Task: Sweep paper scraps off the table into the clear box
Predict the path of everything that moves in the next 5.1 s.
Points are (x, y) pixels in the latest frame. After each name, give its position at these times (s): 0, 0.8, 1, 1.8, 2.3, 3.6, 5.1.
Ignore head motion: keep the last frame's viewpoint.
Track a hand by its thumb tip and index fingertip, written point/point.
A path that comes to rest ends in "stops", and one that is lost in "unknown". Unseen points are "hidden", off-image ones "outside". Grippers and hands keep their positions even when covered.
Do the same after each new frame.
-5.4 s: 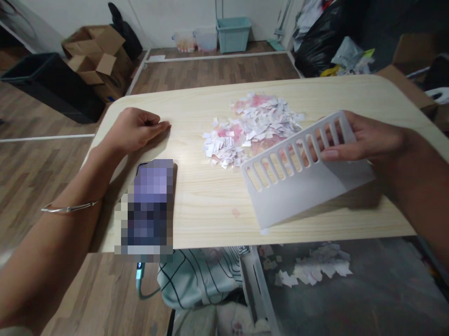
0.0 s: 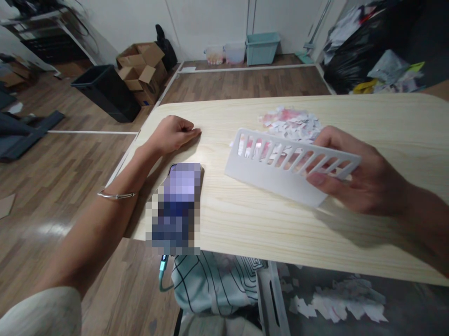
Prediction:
white slotted plastic scraper: (288, 169) (296, 171) (300, 142) (289, 149) (326, 144) (312, 148) (300, 180)
pile of white and pink paper scraps: (289, 129) (289, 129) (289, 129) (262, 174) (261, 151) (255, 152) (279, 135)
right hand: (306, 173)/(317, 174) (310, 166)/(315, 161) (317, 145)/(319, 137) (308, 151)/(302, 157) (341, 127)/(354, 117) (326, 140)/(334, 119) (318, 162)/(299, 154)

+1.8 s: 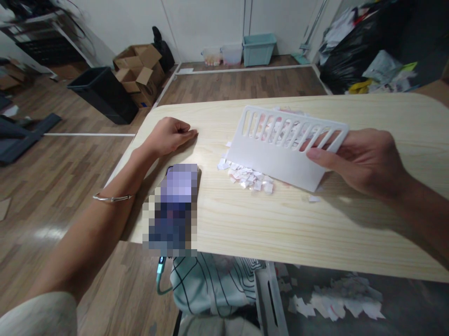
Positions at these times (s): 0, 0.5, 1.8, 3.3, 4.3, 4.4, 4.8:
white slotted plastic scraper: (284, 149) (320, 144) (307, 148) (295, 180) (294, 182) stops
pile of white and pink paper scraps: (258, 175) (257, 151) (251, 152) (273, 135) stops
right hand: (302, 152)/(297, 158) (333, 127)/(347, 118) (320, 140)/(327, 119) (313, 162)/(293, 154) (303, 165)/(296, 164) unknown

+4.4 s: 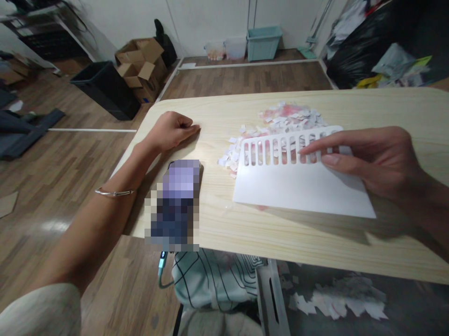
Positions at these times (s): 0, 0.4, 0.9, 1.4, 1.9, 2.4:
white slotted plastic scraper: (299, 179) (299, 181) (294, 178) (301, 186) (292, 190) (286, 193)

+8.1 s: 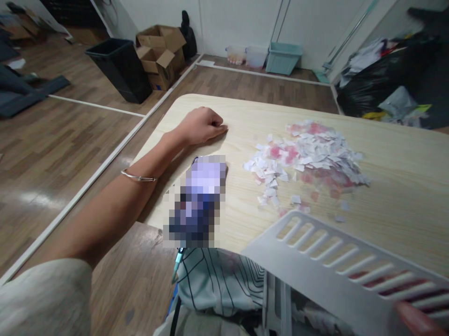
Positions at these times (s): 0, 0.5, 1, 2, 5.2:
white slotted plastic scraper: hidden (312, 236) (305, 226) hidden (364, 205)
left hand: (223, 127)/(213, 136) (223, 127)/(211, 136) (224, 128)/(211, 135) (218, 116)/(213, 104) (218, 117)/(214, 108)

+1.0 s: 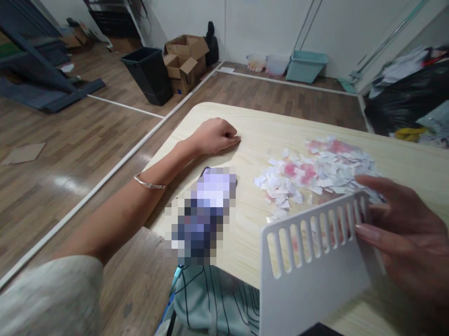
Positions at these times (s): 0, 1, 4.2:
white slotted plastic scraper: (319, 266) hidden (399, 253)
left hand: (237, 139)/(223, 146) (232, 126)/(229, 114) (232, 128)/(229, 118)

